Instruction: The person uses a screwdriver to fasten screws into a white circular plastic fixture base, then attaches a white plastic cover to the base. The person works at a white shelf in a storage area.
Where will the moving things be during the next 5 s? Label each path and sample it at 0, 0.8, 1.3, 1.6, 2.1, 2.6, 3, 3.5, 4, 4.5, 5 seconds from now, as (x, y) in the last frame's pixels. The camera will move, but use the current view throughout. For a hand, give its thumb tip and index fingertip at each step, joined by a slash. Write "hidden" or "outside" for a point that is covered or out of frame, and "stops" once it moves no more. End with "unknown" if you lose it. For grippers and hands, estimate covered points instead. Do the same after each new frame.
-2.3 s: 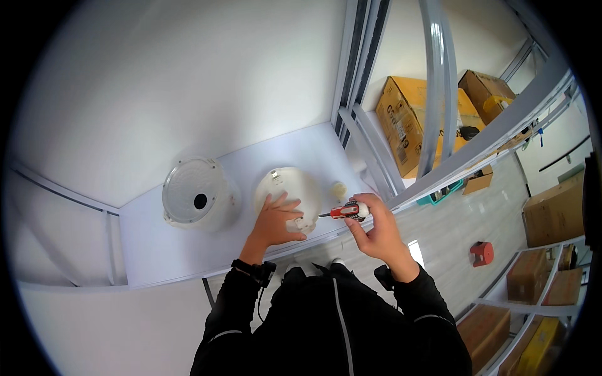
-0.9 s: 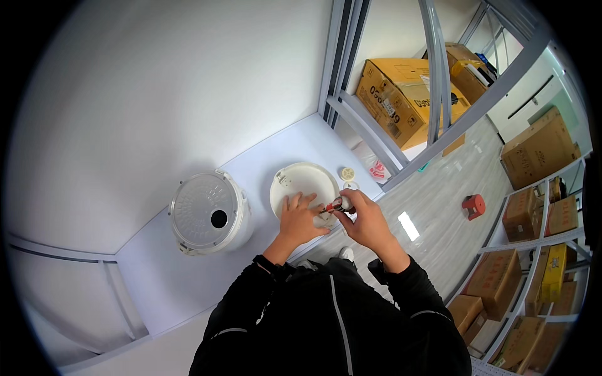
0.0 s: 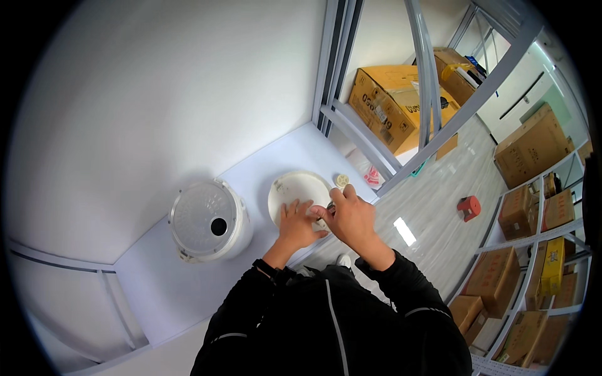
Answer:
red, white and black flag-pattern screwdriver: (326, 211) (330, 213) (332, 212) (330, 213) (330, 211) (354, 187) (364, 184) (374, 185) (395, 179) (417, 183) (424, 178)
left hand: (326, 233)/(318, 217) (326, 234)/(318, 216) (325, 233)/(318, 215) (325, 233)/(319, 214) (325, 234)/(319, 215) (310, 225)/(306, 221) (299, 220)/(304, 210) (308, 224)/(305, 214) (341, 205)/(340, 198) (336, 197)/(337, 196) (346, 173)/(343, 173)
right hand: (321, 212)/(336, 196) (328, 212)/(343, 199) (331, 214)/(343, 202) (328, 216)/(338, 205) (328, 214)/(336, 201) (355, 192)/(364, 178) (367, 189)/(376, 175) (377, 188)/(386, 174) (399, 189)/(407, 172) (422, 195)/(427, 175) (430, 191)/(433, 174)

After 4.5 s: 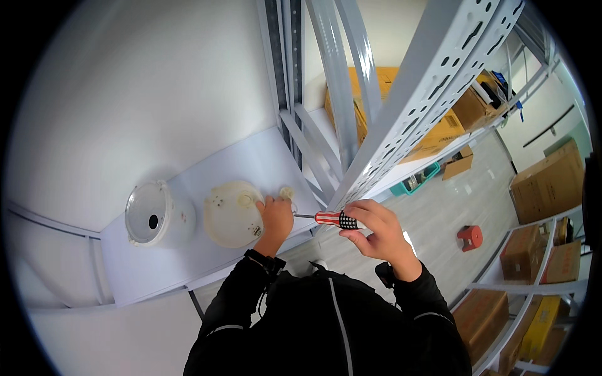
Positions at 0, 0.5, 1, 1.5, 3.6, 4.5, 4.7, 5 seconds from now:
red, white and black flag-pattern screwdriver: (333, 219) (339, 215) hidden hidden (239, 216) (268, 212) (265, 218) (264, 217)
left hand: (285, 209)/(287, 208) (281, 189)/(279, 188) (315, 225)/(327, 220) (278, 235)/(286, 236) (215, 213)/(223, 208) (252, 232)/(239, 203) (264, 240)/(254, 214) (267, 239)/(259, 219)
right hand: (341, 233)/(347, 212) (349, 232)/(351, 212) (321, 232)/(317, 231) (284, 250)/(281, 250) (247, 225)/(254, 207) (273, 215)/(279, 202) (269, 221)/(273, 208) (268, 221)/(269, 209)

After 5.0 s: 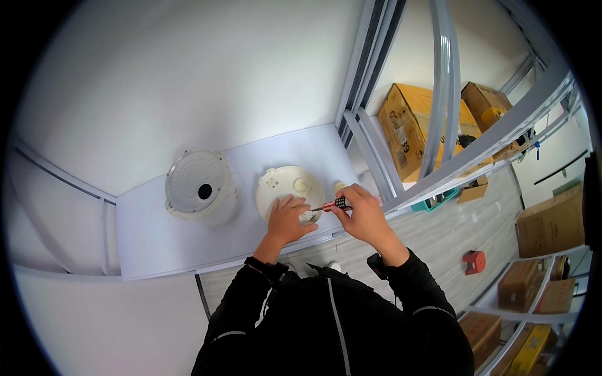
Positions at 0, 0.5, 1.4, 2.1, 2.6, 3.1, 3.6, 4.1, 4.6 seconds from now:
red, white and black flag-pattern screwdriver: (333, 205) (327, 203) (321, 203) (318, 200) (317, 202) stops
right hand: (336, 209)/(340, 197) (330, 205)/(334, 193) (322, 207)/(327, 192) (320, 203)/(329, 187) (317, 203)/(324, 185) (310, 203)/(319, 181) (303, 203)/(313, 183) (313, 205)/(323, 187) (304, 208)/(314, 186)

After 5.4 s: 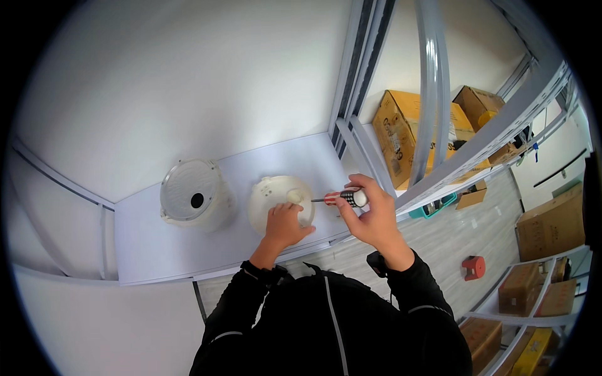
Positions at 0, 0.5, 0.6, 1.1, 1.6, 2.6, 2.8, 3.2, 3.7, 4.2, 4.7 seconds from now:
red, white and black flag-pattern screwdriver: (342, 198) (397, 224) (404, 224) (413, 222) (407, 226) (411, 218) (411, 215) (409, 218) (419, 223) (419, 218) (407, 212)
left hand: (311, 230)/(304, 211) (332, 216)/(330, 216) (333, 216)/(331, 216) (332, 216)/(329, 212) (334, 216)/(329, 213) (348, 211)/(347, 208) (346, 210)/(348, 205) (347, 212)/(350, 210) (350, 211)/(352, 208) (351, 211)/(353, 207) (349, 217)/(349, 212)
right hand: (337, 201)/(351, 178) (393, 231)/(408, 213) (399, 233)/(415, 215) (408, 231)/(424, 215) (403, 232)/(417, 217) (411, 224)/(425, 212) (413, 222)/(428, 207) (413, 225)/(429, 210) (422, 233)/(437, 215) (425, 227)/(434, 211) (417, 217)/(418, 204)

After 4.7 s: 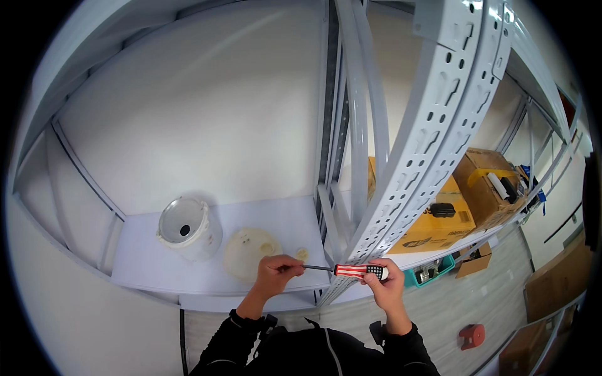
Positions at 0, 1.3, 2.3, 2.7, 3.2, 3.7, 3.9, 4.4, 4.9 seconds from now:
red, white and black flag-pattern screwdriver: (355, 271) (280, 266) (264, 262) (261, 259) (260, 259) (264, 260) (261, 257) stops
left hand: (300, 269)/(301, 264) (271, 287)/(271, 267) stops
right hand: (363, 276)/(369, 265) (278, 270)/(288, 256) (262, 266)/(268, 253) (256, 256)/(270, 245) (256, 258)/(267, 245) (267, 260)/(274, 245) (261, 256)/(267, 243) (255, 256)/(266, 243) (260, 259)/(264, 244)

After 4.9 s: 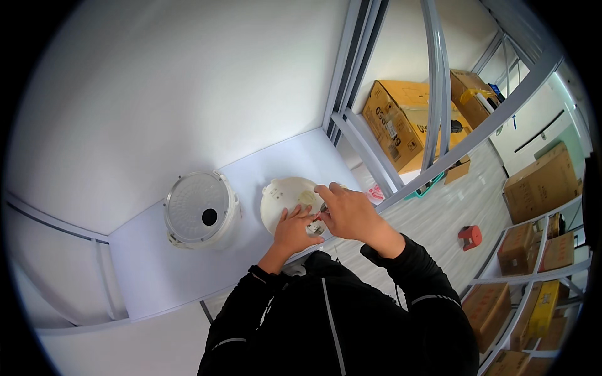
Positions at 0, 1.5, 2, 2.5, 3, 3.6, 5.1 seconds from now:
red, white and black flag-pattern screwdriver: (322, 211) (388, 198) (391, 191) (385, 179) (385, 186) (363, 186) (372, 189)
thin pale ring: hidden hidden hidden hidden hidden (303, 201) (309, 212)
left hand: (323, 242)/(315, 218) (343, 216)/(343, 213) (338, 216)/(338, 214) (340, 207)/(338, 205) (312, 201)/(310, 193) (297, 202)/(294, 195) (308, 210)/(306, 207)
right hand: (322, 212)/(322, 193) (390, 195)/(383, 180) (388, 196)/(385, 175) (382, 180)/(384, 161) (386, 184)/(387, 166) (368, 180)/(366, 162) (374, 182)/(371, 168)

